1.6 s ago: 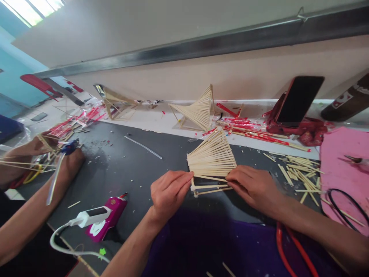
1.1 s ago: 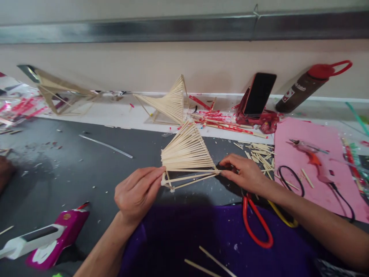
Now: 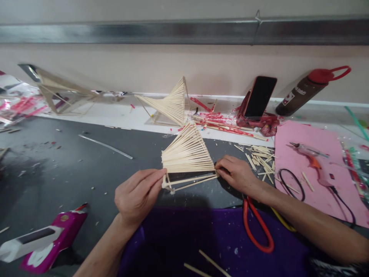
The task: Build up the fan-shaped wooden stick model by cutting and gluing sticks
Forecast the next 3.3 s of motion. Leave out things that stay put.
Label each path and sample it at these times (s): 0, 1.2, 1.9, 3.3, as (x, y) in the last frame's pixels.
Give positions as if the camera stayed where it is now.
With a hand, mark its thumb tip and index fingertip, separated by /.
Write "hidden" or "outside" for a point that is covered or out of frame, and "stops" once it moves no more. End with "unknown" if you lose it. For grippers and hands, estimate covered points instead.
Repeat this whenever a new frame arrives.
scissors with red and yellow handles: (255, 209) (255, 209) (255, 209) (257, 228)
thin wooden stick: (191, 169) (190, 170) (224, 204) (195, 272)
left hand: (162, 179)/(166, 172) (162, 179)/(166, 173) (160, 210)/(165, 207) (218, 253)/(215, 251)
right hand: (219, 170)/(217, 172) (218, 171)/(218, 173) (252, 201)/(250, 202) (267, 226)/(264, 217)

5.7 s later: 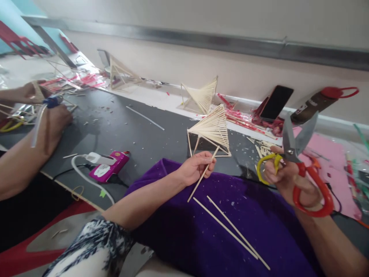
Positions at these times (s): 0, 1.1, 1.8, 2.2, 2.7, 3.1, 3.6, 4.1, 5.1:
scissors with red and yellow handles: (294, 163) (244, 195) (243, 198) (241, 198) (241, 197) (245, 199) (247, 208) (244, 194) (246, 201)
thin wooden stick: (204, 174) (209, 168) (217, 175) (219, 176) (218, 175) (219, 182) (218, 201) (218, 172) (219, 188)
left hand: (213, 161)/(212, 161) (216, 167)/(213, 170) (221, 178)/(221, 180) (221, 179)/(223, 182) (223, 179)/(222, 180) (225, 185)/(220, 184) (230, 199)/(222, 206) (217, 175)/(221, 175) (224, 190)/(214, 200)
right hand: (293, 176)/(271, 159) (242, 205)/(237, 174) (238, 211)/(233, 177) (238, 206)/(230, 177) (238, 203)/(229, 178) (245, 206)/(231, 180) (254, 216)/(233, 192) (241, 202)/(231, 177) (244, 212)/(229, 184)

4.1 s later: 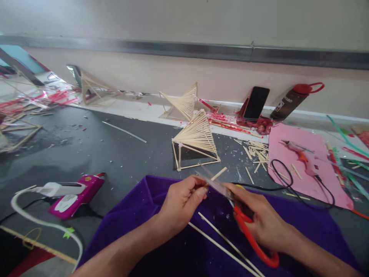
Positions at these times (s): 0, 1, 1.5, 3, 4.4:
scissors with red and yellow handles: (238, 206) (240, 215) (239, 208) (237, 215) (231, 209)
thin wooden stick: (205, 185) (206, 207) (197, 205) (210, 208) (207, 204)
left hand: (205, 189)/(209, 188) (212, 208)/(202, 224) (209, 191)/(210, 204) (219, 210)/(216, 216) (214, 202)/(212, 205)
right hand: (235, 216)/(221, 188) (240, 229)/(220, 197) (239, 219)/(219, 191) (230, 240)/(220, 197) (227, 228)/(219, 192)

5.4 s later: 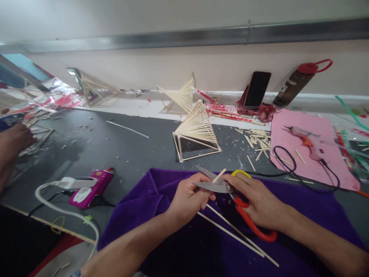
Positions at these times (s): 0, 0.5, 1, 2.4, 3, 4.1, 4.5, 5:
left hand: (214, 187)/(212, 188) (214, 188)/(211, 192) (216, 190)/(213, 198) (213, 192)/(216, 196) (215, 194)/(216, 202) (214, 195)/(215, 196) (212, 196)/(216, 199) (212, 198)/(217, 203)
right hand: (241, 198)/(221, 180) (232, 202)/(220, 182) (236, 203)/(220, 184) (229, 211)/(220, 178) (229, 212)/(220, 184) (229, 211)/(220, 182) (229, 220)/(222, 186) (227, 217)/(221, 191)

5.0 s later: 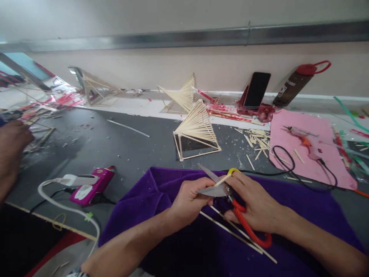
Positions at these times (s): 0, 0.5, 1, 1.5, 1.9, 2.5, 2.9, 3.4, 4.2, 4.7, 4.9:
left hand: (212, 196)/(216, 201) (214, 197)/(217, 201) (214, 192)/(216, 194) (220, 191)/(219, 197) (219, 193)/(219, 196) (215, 199)/(216, 202) (217, 190)/(214, 190) (218, 188)/(216, 197) (218, 192)/(219, 198) (216, 190)/(215, 196) (214, 194)/(215, 196)
right hand: (226, 215)/(221, 189) (241, 207)/(219, 186) (231, 208)/(219, 183) (229, 221)/(222, 188) (229, 221)/(221, 188) (241, 207)/(220, 189) (238, 203)/(221, 186) (229, 220)/(221, 187) (238, 210)/(221, 192) (238, 205)/(222, 187) (234, 208)/(222, 185)

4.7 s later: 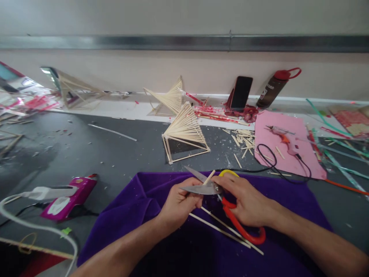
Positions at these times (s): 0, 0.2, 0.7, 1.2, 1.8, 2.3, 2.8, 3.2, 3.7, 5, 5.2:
scissors with red and yellow handles: (223, 197) (222, 196) (229, 207) (255, 195) (247, 181) (248, 172) stops
thin wooden stick: (199, 191) (199, 192) (202, 200) (188, 182) (191, 184) (191, 194) (179, 194) (183, 194) (180, 189) (188, 156) (190, 142)
left hand: (205, 191)/(205, 196) (203, 195)/(205, 197) (208, 199)/(208, 206) (197, 176)/(199, 181) (200, 179)/(202, 183) (203, 189)/(208, 194) (202, 185)/(204, 188) (202, 188)/(206, 192) (194, 176)/(199, 177) (177, 157)/(179, 157) (155, 138)/(156, 138)
right hand: (227, 204)/(212, 188) (223, 207)/(212, 185) (229, 233)/(218, 191) (258, 204)/(244, 176) (252, 190)/(246, 167) (210, 188)/(206, 184) (208, 182)/(211, 188) (211, 186)/(214, 193) (238, 146)/(234, 144) (217, 152)/(211, 157) (215, 141)/(208, 143)

